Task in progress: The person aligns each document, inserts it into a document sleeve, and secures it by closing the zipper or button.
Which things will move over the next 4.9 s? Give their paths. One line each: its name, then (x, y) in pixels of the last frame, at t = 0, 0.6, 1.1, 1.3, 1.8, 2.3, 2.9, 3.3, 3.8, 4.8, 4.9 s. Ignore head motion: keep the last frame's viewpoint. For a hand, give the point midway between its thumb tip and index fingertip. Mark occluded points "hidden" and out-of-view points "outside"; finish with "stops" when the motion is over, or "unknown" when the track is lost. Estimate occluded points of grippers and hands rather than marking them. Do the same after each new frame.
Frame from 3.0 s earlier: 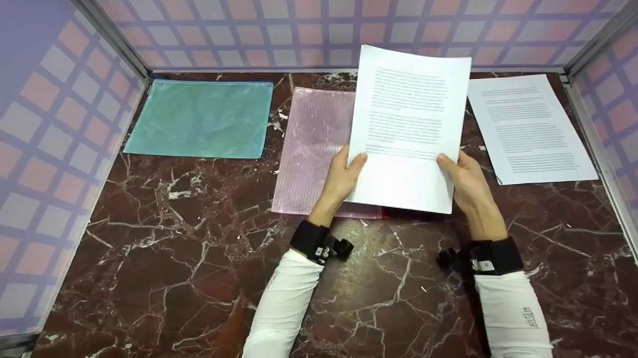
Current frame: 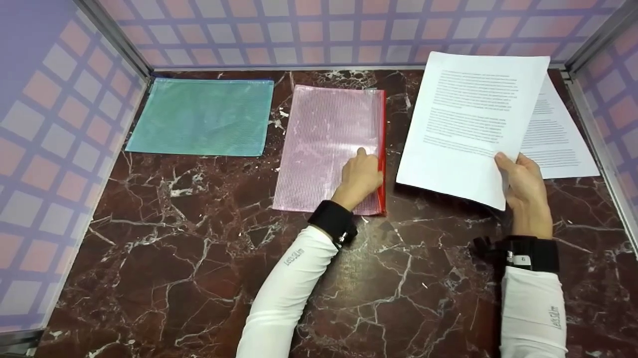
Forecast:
stack of white printed pages: hidden (468, 128) (459, 127) (457, 128) (450, 131) (448, 137) (443, 149) (440, 153) (429, 145) (423, 143) (422, 143)
left hand: (372, 169) (369, 164) (361, 160) stops

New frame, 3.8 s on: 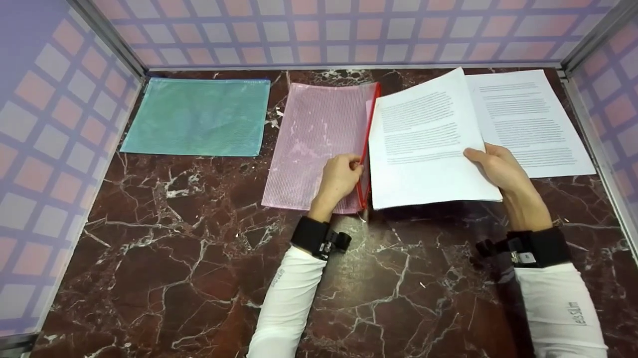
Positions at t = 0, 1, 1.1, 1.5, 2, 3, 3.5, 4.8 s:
stack of white printed pages: (427, 144) (420, 142) (420, 142) (421, 141) (420, 141) (405, 144) (392, 146) (378, 149)
right hand: (458, 145) (450, 146) (450, 146) (453, 145) (453, 140) (436, 143) (423, 145) (420, 154)

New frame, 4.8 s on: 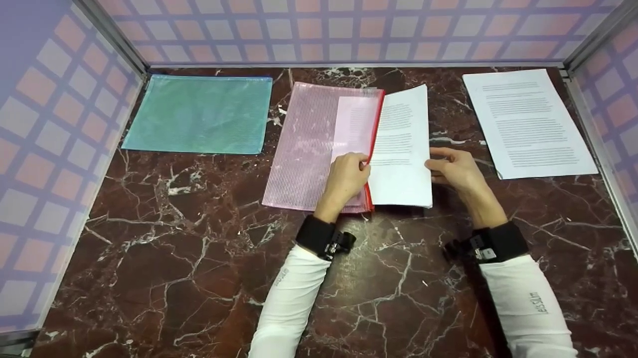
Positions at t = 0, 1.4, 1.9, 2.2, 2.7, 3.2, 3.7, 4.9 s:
stack of white printed pages: (381, 147) (353, 146) (346, 146) (342, 145) (336, 145) (331, 145) stops
right hand: (423, 152) (395, 153) (386, 153) (382, 153) (375, 154) (372, 154) (367, 157) (414, 146)

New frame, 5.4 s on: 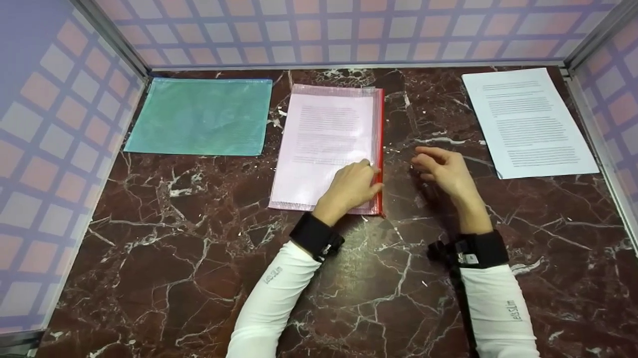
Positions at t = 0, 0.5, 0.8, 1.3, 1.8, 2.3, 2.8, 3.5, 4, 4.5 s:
left hand: (376, 177) (372, 196) (370, 197) (359, 202) (365, 195) (367, 168) (365, 165) (364, 167) (367, 165) (372, 167)
right hand: (413, 148) (409, 150) (406, 150) (404, 152) (400, 153) (391, 156) (372, 165) (372, 165) (378, 163) (385, 162)

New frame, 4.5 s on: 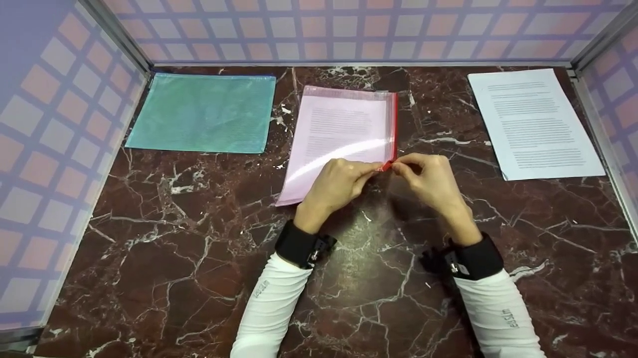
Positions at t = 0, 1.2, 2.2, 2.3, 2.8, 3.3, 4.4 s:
pink document sleeve with red zipper: (341, 141) (362, 137) (371, 130) (371, 130) (371, 129) stops
stack of white printed pages: (337, 142) (358, 137) (368, 129) (368, 129) (368, 128) stops
left hand: (377, 167) (361, 160) (336, 149) (332, 148) (319, 144) (306, 141) (313, 137)
right hand: (390, 161) (409, 154) (423, 149) (425, 149) (438, 147) (448, 148) (449, 140)

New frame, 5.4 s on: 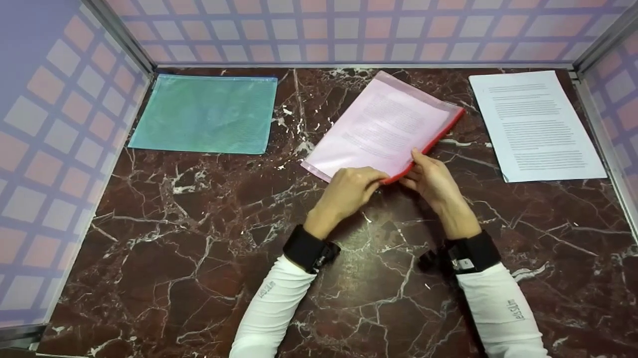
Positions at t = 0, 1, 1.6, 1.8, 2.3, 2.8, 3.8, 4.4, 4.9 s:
pink document sleeve with red zipper: (382, 132) (387, 141) (401, 132) (402, 128) (402, 125) (410, 138) (410, 148) (409, 148) (413, 143)
stack of white printed pages: (378, 132) (384, 141) (397, 134) (397, 129) (397, 127) (406, 140) (406, 149) (406, 149) (409, 144)
left hand: (381, 177) (388, 186) (347, 157) (337, 149) (342, 160) (356, 171) (357, 180) (374, 203) (379, 194)
right hand: (402, 148) (409, 161) (422, 153) (425, 149) (432, 147) (444, 153) (452, 168) (429, 194) (433, 185)

